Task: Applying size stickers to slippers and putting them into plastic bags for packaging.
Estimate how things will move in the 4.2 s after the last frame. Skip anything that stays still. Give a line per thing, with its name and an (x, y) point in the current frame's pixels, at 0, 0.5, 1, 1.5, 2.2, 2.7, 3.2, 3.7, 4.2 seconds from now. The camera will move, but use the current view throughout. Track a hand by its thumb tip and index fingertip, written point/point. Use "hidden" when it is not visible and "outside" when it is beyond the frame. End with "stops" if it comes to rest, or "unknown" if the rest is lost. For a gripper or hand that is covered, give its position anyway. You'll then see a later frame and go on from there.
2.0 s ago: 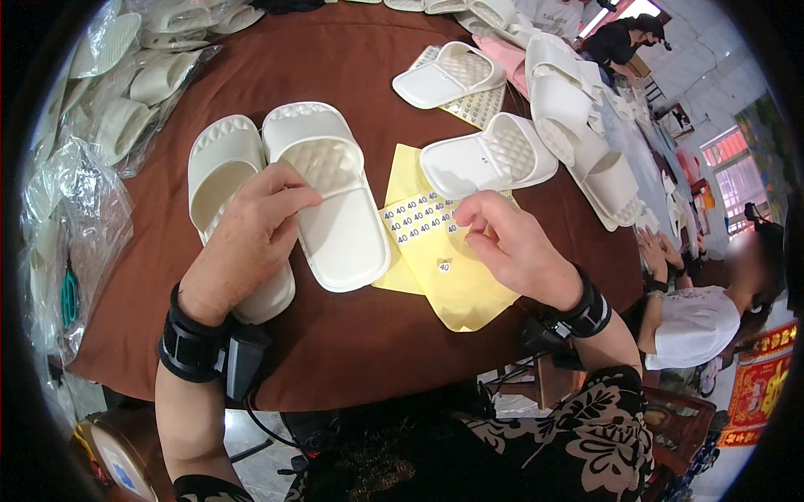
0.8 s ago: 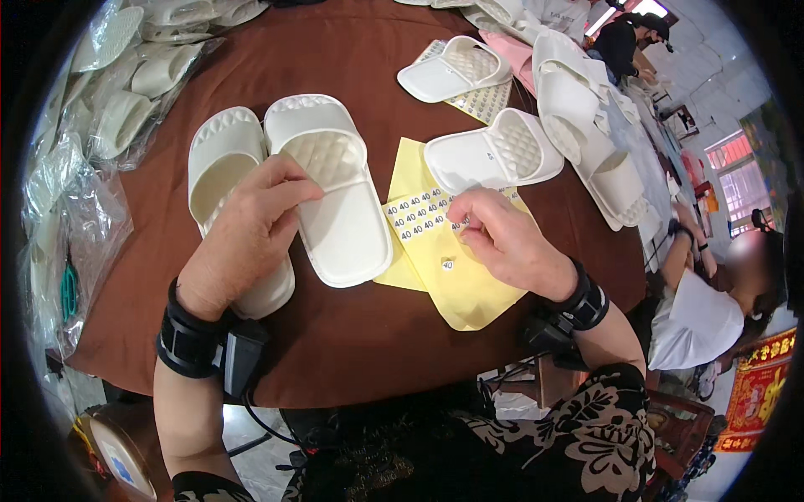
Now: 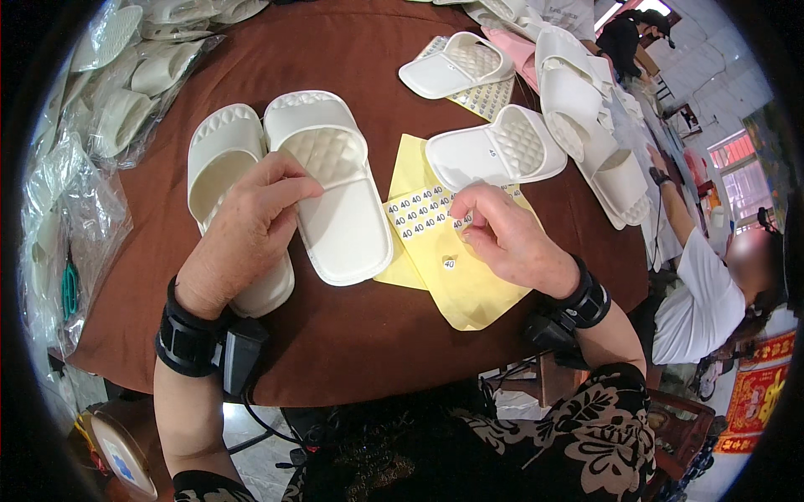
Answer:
white slide slipper (right foot): (329, 186) (329, 186) (329, 186) (329, 186) (329, 186) (329, 186) (329, 186) (330, 180) (300, 115)
white slide slipper (left foot): (224, 186) (224, 186) (224, 186) (224, 186) (224, 186) (224, 186) (224, 186) (254, 203) (232, 202)
size 40 sticker: (459, 223) (458, 225) (470, 228) (383, 225) (343, 205) (341, 206) (343, 206) (344, 205) (293, 125)
left hand: (288, 207)/(311, 193) (289, 205)/(310, 192) (289, 206)/(312, 192) (290, 200)/(310, 188) (297, 214)/(328, 207) (289, 209)/(317, 197) (191, 133)/(209, 108) (213, 141)/(212, 138) (189, 139)/(204, 137)
right hand: (474, 232)/(465, 214) (473, 233)/(464, 214) (486, 236)/(473, 217) (424, 213)/(391, 196) (364, 180)/(337, 173) (369, 182)/(347, 174) (386, 207)/(357, 200) (351, 142)/(326, 105) (348, 42)/(323, 15)

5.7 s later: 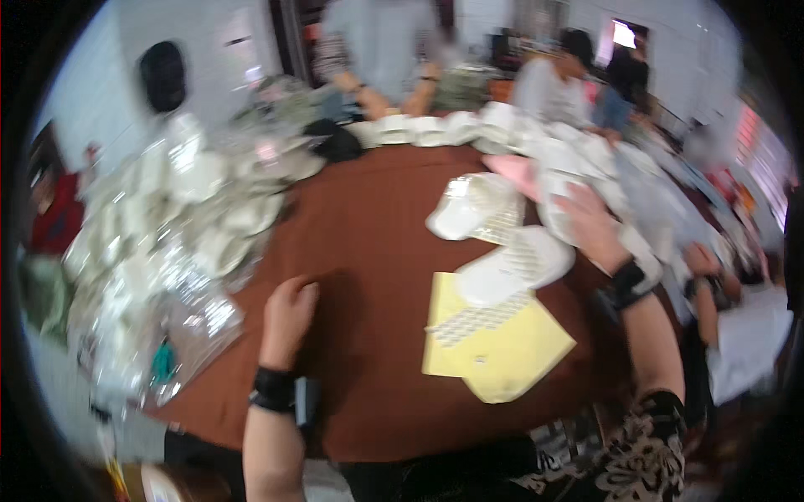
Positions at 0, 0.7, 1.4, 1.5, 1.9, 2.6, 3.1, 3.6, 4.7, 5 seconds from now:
clear plastic bag: (239, 235) (239, 235) (239, 235) (239, 235) (239, 235) (341, 148) (343, 140) (361, 175) (178, 264) (189, 259)
white textured-sole slipper: (222, 251) (222, 251) (222, 251) (222, 251) (228, 246) (297, 181) (290, 195) (317, 279) (291, 389) (291, 389)
white textured-sole slipper: (254, 215) (254, 215) (254, 215) (254, 215) (255, 209) (386, 166) (393, 167) (404, 227) hidden hidden
left hand: (318, 283)/(316, 277) (324, 271)/(315, 264) (263, 276)/(254, 269) (261, 279)/(253, 273) (253, 281)/(247, 276) (264, 283)/(254, 276) (292, 285)/(274, 261) (312, 299)/(315, 280) (281, 275)/(210, 216) (194, 320)/(175, 277)
right hand: (587, 219)/(569, 198) (574, 185)/(560, 164) (275, 230)/(266, 216) (277, 243)/(262, 227) (276, 222)/(282, 224) (350, 49)/(357, 45) (369, 1)/(368, 0) outside (168, 222)/(118, 219) (171, 298)/(131, 277)

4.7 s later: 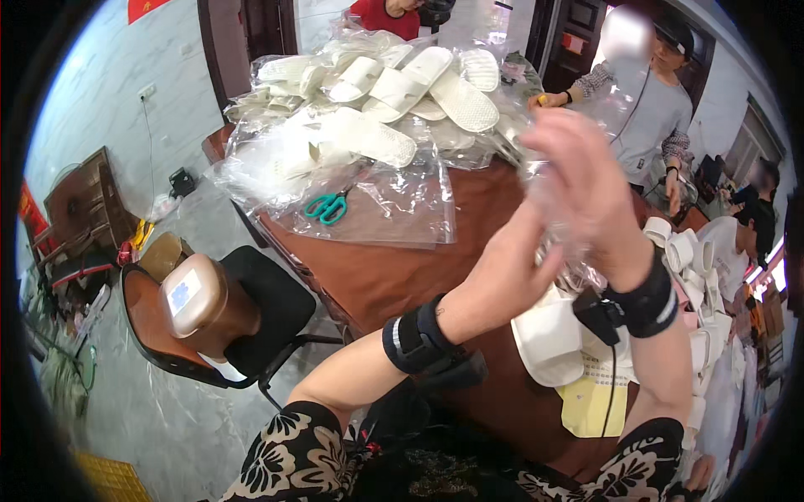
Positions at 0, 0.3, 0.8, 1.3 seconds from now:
clear plastic bag: (563, 207) (520, 192) (457, 205) (382, 193)
left hand: (569, 255)/(554, 182) (461, 223)/(455, 178) (383, 210)/(397, 197) (325, 194)/(322, 191)
right hand: (549, 168)/(535, 134) (464, 195)/(451, 154) (436, 244)/(422, 205) (463, 179)/(440, 152)

